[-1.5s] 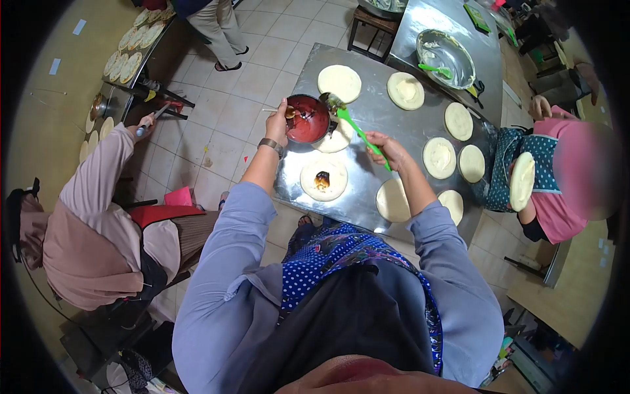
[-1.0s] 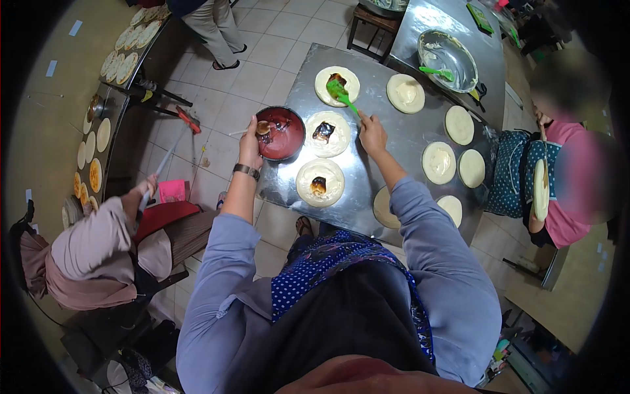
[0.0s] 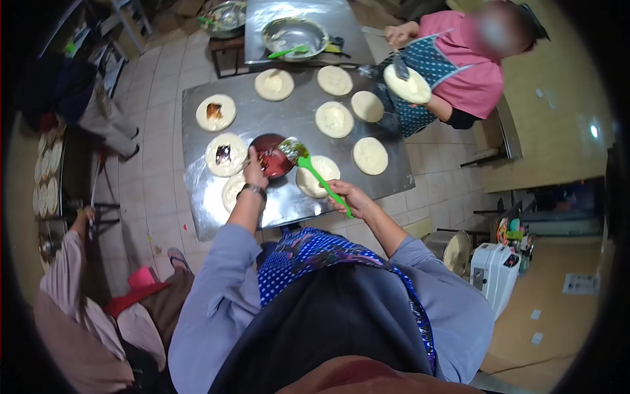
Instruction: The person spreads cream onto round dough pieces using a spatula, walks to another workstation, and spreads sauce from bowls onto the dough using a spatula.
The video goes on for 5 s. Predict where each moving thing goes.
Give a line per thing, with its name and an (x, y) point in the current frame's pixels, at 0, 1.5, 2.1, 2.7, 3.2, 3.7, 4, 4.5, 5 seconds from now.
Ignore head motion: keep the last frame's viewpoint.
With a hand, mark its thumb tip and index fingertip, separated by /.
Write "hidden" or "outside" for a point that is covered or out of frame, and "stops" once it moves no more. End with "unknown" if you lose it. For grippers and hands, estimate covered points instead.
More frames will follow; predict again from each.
green spatula: (315, 173) (287, 207) (261, 199) (264, 189) (261, 196) (244, 194) (255, 204) (246, 226) (239, 196)
round dough with sauce: (236, 194) (236, 194) (236, 194) (236, 194) (238, 194) (225, 203) (216, 206) (212, 204) (223, 200)
left hand: (252, 147)/(260, 149) (223, 233)/(237, 229) (223, 231)/(233, 224) (213, 223)/(233, 215) (218, 203)/(229, 193) (206, 202)/(218, 187) (195, 207)/(208, 189) (191, 208)/(203, 185) (196, 205)/(213, 182)
right hand: (332, 185)/(325, 186) (311, 215)/(308, 216) (290, 208)/(288, 206) (291, 199)/(291, 196) (281, 203)/(279, 203) (270, 203)/(268, 200) (287, 206)/(279, 198) (286, 230)/(277, 223) (277, 215)/(271, 207)

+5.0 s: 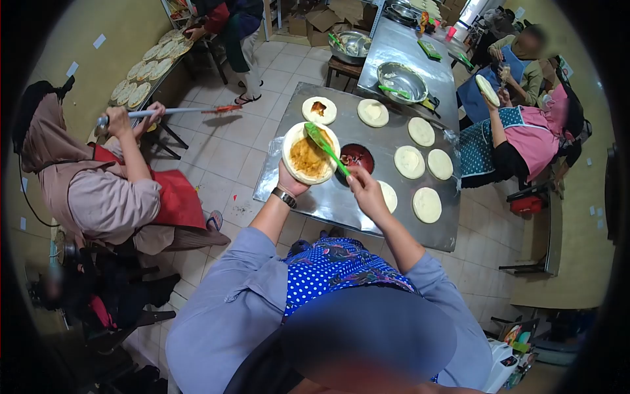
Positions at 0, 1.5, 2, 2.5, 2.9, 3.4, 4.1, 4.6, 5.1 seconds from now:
green spatula: (328, 150) (310, 186) (308, 187) (340, 153) (328, 190) (367, 179) (378, 184) (385, 187) (367, 171)
round dough with sauce: (310, 153) (296, 164) (294, 164) (300, 170) (294, 179) (302, 189) stops
round dough with sauce: (315, 143) (315, 143) (315, 143) (315, 143) (315, 143) (315, 143) (315, 143) (315, 143) (289, 138)
left hand: (289, 143)/(311, 136) (277, 156)/(297, 147) (275, 157)/(295, 150) (281, 157)/(303, 153) (280, 171)/(294, 166) (279, 163)/(279, 168) (287, 133)/(303, 146) (300, 136)/(309, 133) (272, 135)/(284, 127)
right hand: (348, 179)/(346, 172) (337, 207)/(335, 200) (338, 193)/(334, 187) (357, 167)/(354, 159) (349, 206)/(348, 203) (381, 204)/(379, 201) (393, 207)/(390, 204) (396, 210)/(393, 207) (381, 194)/(378, 192)

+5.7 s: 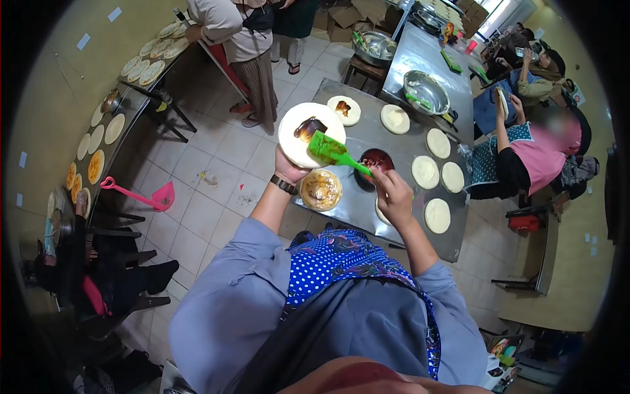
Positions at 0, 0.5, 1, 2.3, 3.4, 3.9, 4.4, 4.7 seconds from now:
green spatula: (345, 160) (321, 169) (329, 162) (364, 145) (373, 139) (384, 128) (380, 148) (395, 145)
round dough with sauce: (311, 135) (307, 140) (320, 141) (341, 149) (345, 153) (349, 135) (330, 132) (324, 133)
left hand: (289, 129)/(310, 121) (284, 135)/(306, 125) (299, 132)/(322, 127) (316, 135)/(340, 130) (319, 136)/(343, 135) (327, 123)/(345, 120) (301, 122)/(321, 123) (305, 114)/(310, 128)
right hand: (376, 182)/(374, 170) (349, 194)/(347, 187) (358, 179)/(355, 170) (376, 178)/(374, 171) (401, 158)/(398, 147) (405, 143)/(402, 140) (399, 164)/(395, 161) (410, 162)/(407, 161)

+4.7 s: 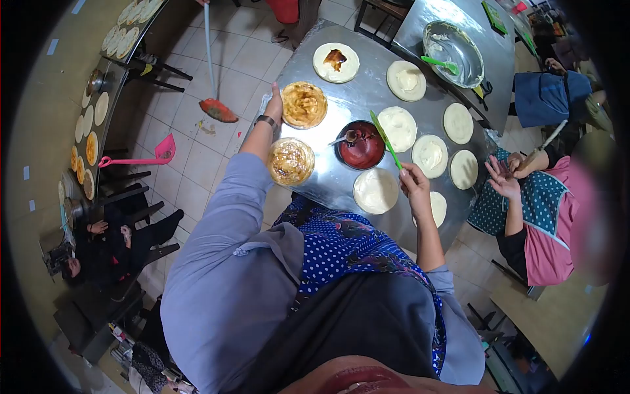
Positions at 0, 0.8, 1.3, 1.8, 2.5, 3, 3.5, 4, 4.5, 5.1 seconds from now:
green spatula: (386, 141) (391, 164) (393, 172) (400, 108) (419, 203) (395, 206) (379, 222) (398, 244) (444, 241) (402, 228)
round dough with sauce: (336, 62) (342, 62) (345, 59) (358, 86) (354, 172) (355, 185) (368, 194) (387, 200) (381, 200) (359, 184)
left hand: (276, 83)/(288, 94) (317, 46)/(330, 60) (327, 50)/(342, 49) (335, 71)/(363, 68) (329, 148)/(362, 144) (330, 172)/(359, 163) (346, 182)/(374, 176) (368, 181)/(400, 183) (365, 178)/(397, 185) (333, 166)/(367, 164)
right hand: (402, 171)/(398, 167) (391, 194)/(390, 190) (396, 196)/(390, 194) (412, 146)/(410, 140) (430, 231)/(431, 222) (409, 236)/(411, 228) (390, 251)/(389, 243) (419, 262)/(422, 256) (456, 259)/(459, 256) (419, 256)/(422, 248)

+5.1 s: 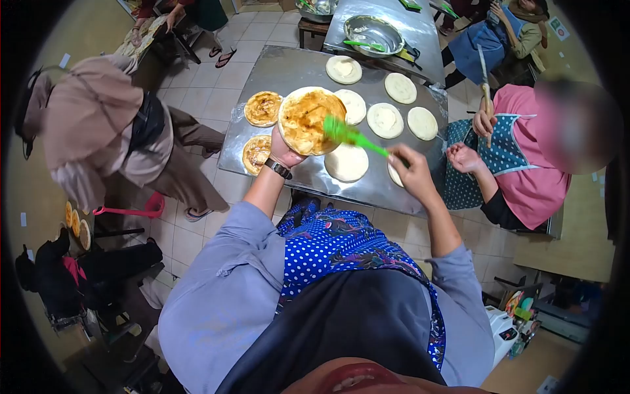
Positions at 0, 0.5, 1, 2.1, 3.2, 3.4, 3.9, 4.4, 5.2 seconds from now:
red sauce bowl: (323, 135) (323, 135) (323, 135) (323, 135) (323, 135) (323, 135) (315, 122) (370, 199) (342, 370)
green spatula: (360, 140) (340, 112) (310, 119) (302, 120) (359, 166) (356, 170) (359, 193) (380, 247) (324, 364)
round dough with sauce: (312, 121) (310, 119) (289, 102) (276, 81) (289, 69) (289, 69) (289, 69) (289, 69) hidden
left hand: (286, 110)/(312, 103) (283, 110)/(308, 101) (263, 95)/(286, 87) (255, 74)/(272, 66) (283, 100)/(286, 107) (297, 110)/(300, 118) (301, 119)/(305, 117) (362, 190)/(365, 195) (353, 375)/(349, 372)
right hand: (389, 161)/(389, 155) (357, 141)/(355, 137) (331, 111)/(330, 107) (312, 96)/(311, 97) (356, 144)/(356, 145) (354, 149)/(353, 149) (371, 207)/(372, 205) (388, 292)/(390, 290) outside

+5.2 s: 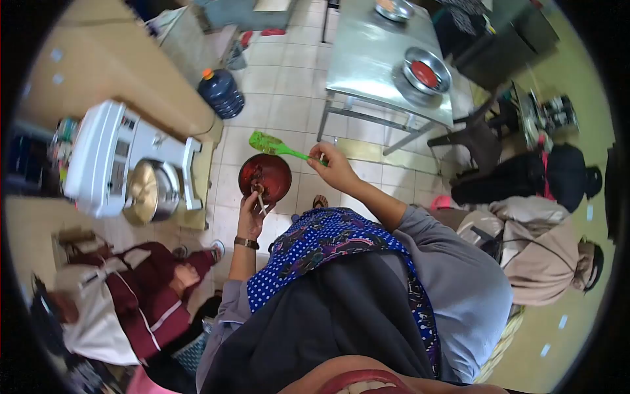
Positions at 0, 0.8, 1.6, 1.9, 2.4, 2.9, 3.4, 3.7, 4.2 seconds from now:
red sauce bowl: (265, 178) (376, 68) (397, 24) stops
green spatula: (283, 149) (373, 97) (401, 31) stops
left hand: (253, 194)/(257, 189) (364, 74)/(365, 76) (392, 29)/(392, 31) (394, 28)/(392, 33) (338, 34)/(329, 46) (332, 41)/(329, 60) (334, 36)/(325, 53) (344, 30)/(330, 37) (413, 27)/(399, 20)
right hand: (311, 163)/(313, 157) (377, 87)/(383, 81) (455, 112)/(458, 116) (452, 94)/(449, 98) (450, 94)/(443, 94) (450, 91)/(444, 92) (451, 84)/(444, 88) (457, 94)/(450, 100) (465, 151)/(464, 153)

